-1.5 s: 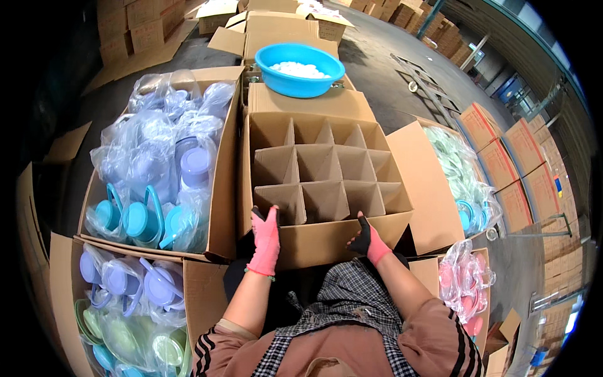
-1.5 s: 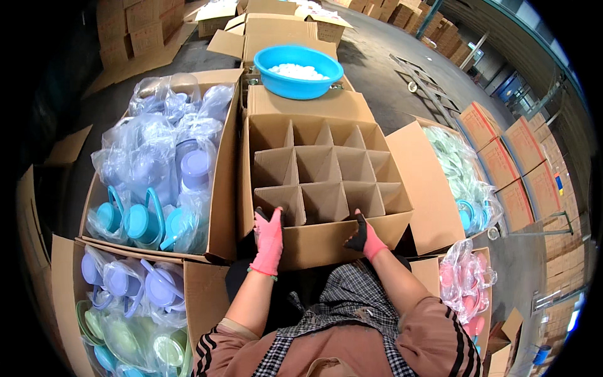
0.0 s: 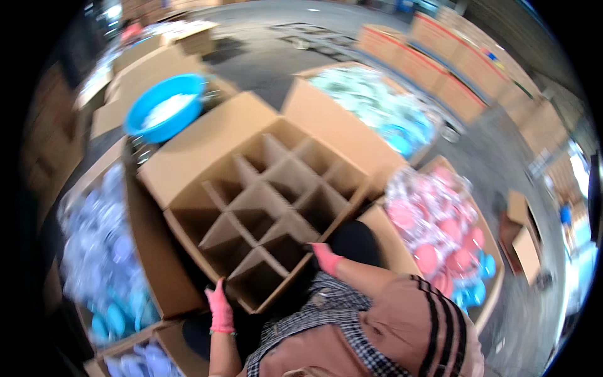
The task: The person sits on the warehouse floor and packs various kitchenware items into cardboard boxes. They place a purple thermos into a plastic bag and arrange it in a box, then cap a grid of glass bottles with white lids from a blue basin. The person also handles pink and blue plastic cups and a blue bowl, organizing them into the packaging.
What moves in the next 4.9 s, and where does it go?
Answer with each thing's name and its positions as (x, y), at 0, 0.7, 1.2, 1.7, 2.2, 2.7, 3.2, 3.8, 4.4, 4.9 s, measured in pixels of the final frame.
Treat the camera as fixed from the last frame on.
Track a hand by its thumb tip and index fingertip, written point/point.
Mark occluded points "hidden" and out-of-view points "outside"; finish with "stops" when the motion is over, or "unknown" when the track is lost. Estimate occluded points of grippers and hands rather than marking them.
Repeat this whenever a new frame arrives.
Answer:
empty cardboard box with dividers: (269, 212) (269, 204) (260, 169) (295, 111) (380, 103) (534, 195) (511, 192) stops
left hand: (220, 278)/(219, 278) (222, 270)/(227, 268) (231, 325)/(206, 303) (259, 282)/(235, 254) (286, 174)/(276, 155) (402, 271)/(417, 251) (306, 318)/(299, 302) (318, 306)/(308, 301) (298, 336)/(293, 339) (266, 313)/(262, 318)
right hand: (306, 241)/(302, 243) (312, 255)/(313, 252) (343, 243)/(348, 235) (389, 224)/(398, 203) (481, 233)/(480, 221) (540, 223)/(536, 222) (387, 260)/(400, 244) (389, 245)/(399, 238) (408, 254)/(413, 247) (371, 226)/(377, 219)

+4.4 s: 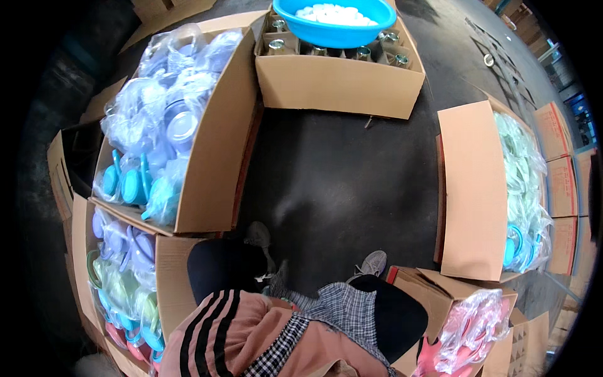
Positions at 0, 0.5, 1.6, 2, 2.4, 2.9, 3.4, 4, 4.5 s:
cardboard box of green and blue thermoses: (509, 188) (509, 188) (509, 188) (509, 188) (509, 188) (509, 188) (506, 185) (503, 154) (472, 113)
left hand: (285, 318)/(278, 313) (279, 283)/(271, 279) (275, 276)/(267, 272) (282, 228)/(274, 227) (320, 180)/(315, 181) (337, 136)/(336, 130) (405, 90)/(409, 72) (416, 95)/(421, 84) (416, 88)/(418, 81)
right hand: (423, 337)/(431, 333) (427, 292)/(436, 288) (386, 113)/(396, 108) (373, 81)/(385, 81) (455, 153)/(462, 159) (473, 185)/(487, 185) (489, 204)/(497, 213) (487, 125)/(495, 133) (428, 75)/(427, 78)

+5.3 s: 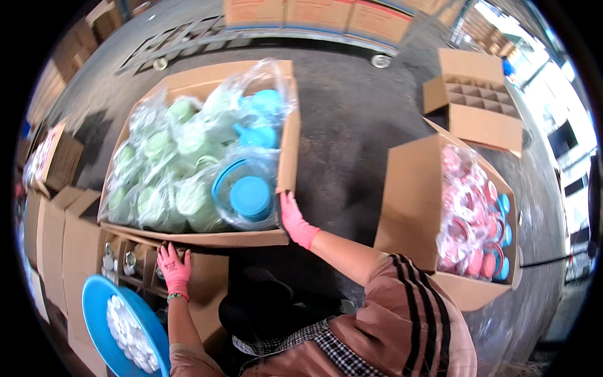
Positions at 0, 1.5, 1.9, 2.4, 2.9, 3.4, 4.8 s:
cardboard box of green and blue thermoses: (200, 156) (194, 171) (194, 164) stops
cardboard box of pink and blue thermoses: (462, 217) (414, 207) (373, 222) (326, 207) stops
left hand: (187, 254)/(169, 245) (299, 225)/(281, 205) (289, 225)/(273, 207) (283, 280)/(267, 256) (239, 349)/(232, 342) (236, 346)/(229, 340) outside
right hand: (280, 210)/(277, 193) (359, 189)/(353, 179) (305, 193)/(305, 196) (372, 305)/(377, 298) (368, 277)/(372, 270) (359, 260)/(362, 250) (230, 355)/(205, 336)

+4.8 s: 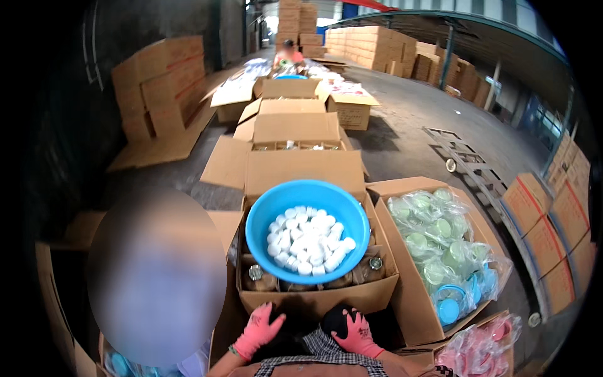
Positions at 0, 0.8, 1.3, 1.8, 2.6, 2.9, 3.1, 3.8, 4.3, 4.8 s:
left hand: (284, 317)/(274, 305) (303, 314)/(292, 306) (302, 313)/(292, 305) (292, 315)/(282, 308) (290, 313)/(280, 304) (290, 313)/(280, 303) (282, 303)/(278, 299) (302, 291)/(308, 298) (278, 267)/(293, 273) (280, 265)/(284, 267)
right hand: (335, 333)/(348, 311) (352, 336)/(366, 315) (352, 337)/(365, 316) (347, 332)/(358, 312) unknown

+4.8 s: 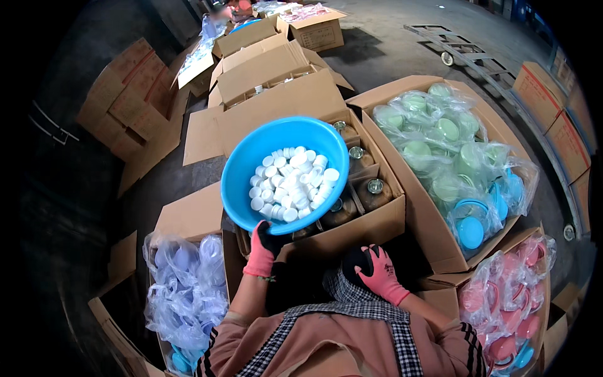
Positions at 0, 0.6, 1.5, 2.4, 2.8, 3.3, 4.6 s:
blue basin of white lids: (285, 175) (188, 189) (252, 114) (251, 107) stops
white bottle lid: hidden (304, 150) (304, 150) (307, 151) (311, 150) (246, 221) (239, 238)
left hand: (262, 223)/(268, 223) (183, 239)/(190, 234) (240, 149)/(244, 143) (309, 152)/(301, 150) (315, 151)/(306, 154) (249, 232)/(237, 222) (244, 239)/(234, 234)
right hand: (357, 268)/(365, 248) (357, 269)/(365, 248) (359, 271)/(365, 249) (356, 270)/(363, 247) (358, 269)/(366, 246) (358, 272)/(364, 248) (342, 268)/(349, 246)

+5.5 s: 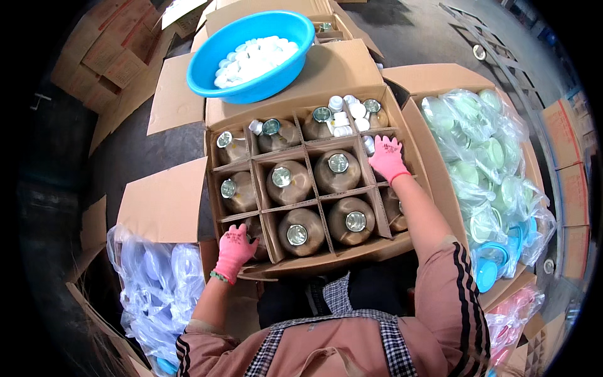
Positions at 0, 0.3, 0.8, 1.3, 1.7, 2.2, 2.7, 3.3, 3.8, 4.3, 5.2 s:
white bottle lid: (369, 144) (373, 140) (416, 191) (406, 198) (398, 204) (399, 204) (400, 205) (401, 206) (408, 206) stops
white bottle lid: (340, 119) (340, 119) (340, 119) (343, 116) (341, 117) (288, 237) (292, 236) (297, 235) stops
white bottle lid: (343, 131) (343, 131) (343, 131) (343, 131) (343, 131) (343, 131) (343, 131) (343, 131) (345, 128) (355, 203) hidden
white bottle lid: (362, 124) (362, 124) (362, 124) (362, 124) (362, 124) (362, 124) (362, 124) (362, 124) (359, 121) (362, 127) (384, 153)
left hand: (256, 241)/(244, 232) (255, 241)/(242, 228) (335, 126)/(324, 114) (347, 122)/(337, 112) (348, 122)/(331, 103) (297, 246)/(281, 225) (313, 236)/(303, 218) (353, 139)/(338, 126) (350, 129)/(341, 119) (349, 212)/(362, 191) (363, 241)/(363, 215)
right hand: (370, 157)/(378, 140) (370, 149)/(382, 138) (409, 203)/(420, 188) (390, 208)/(399, 196) (395, 201)/(403, 200) (393, 213)/(403, 189) (393, 217)/(399, 192) (389, 207)/(402, 193) (356, 124)/(365, 120) (358, 135)/(363, 124) (380, 162)/(385, 139)

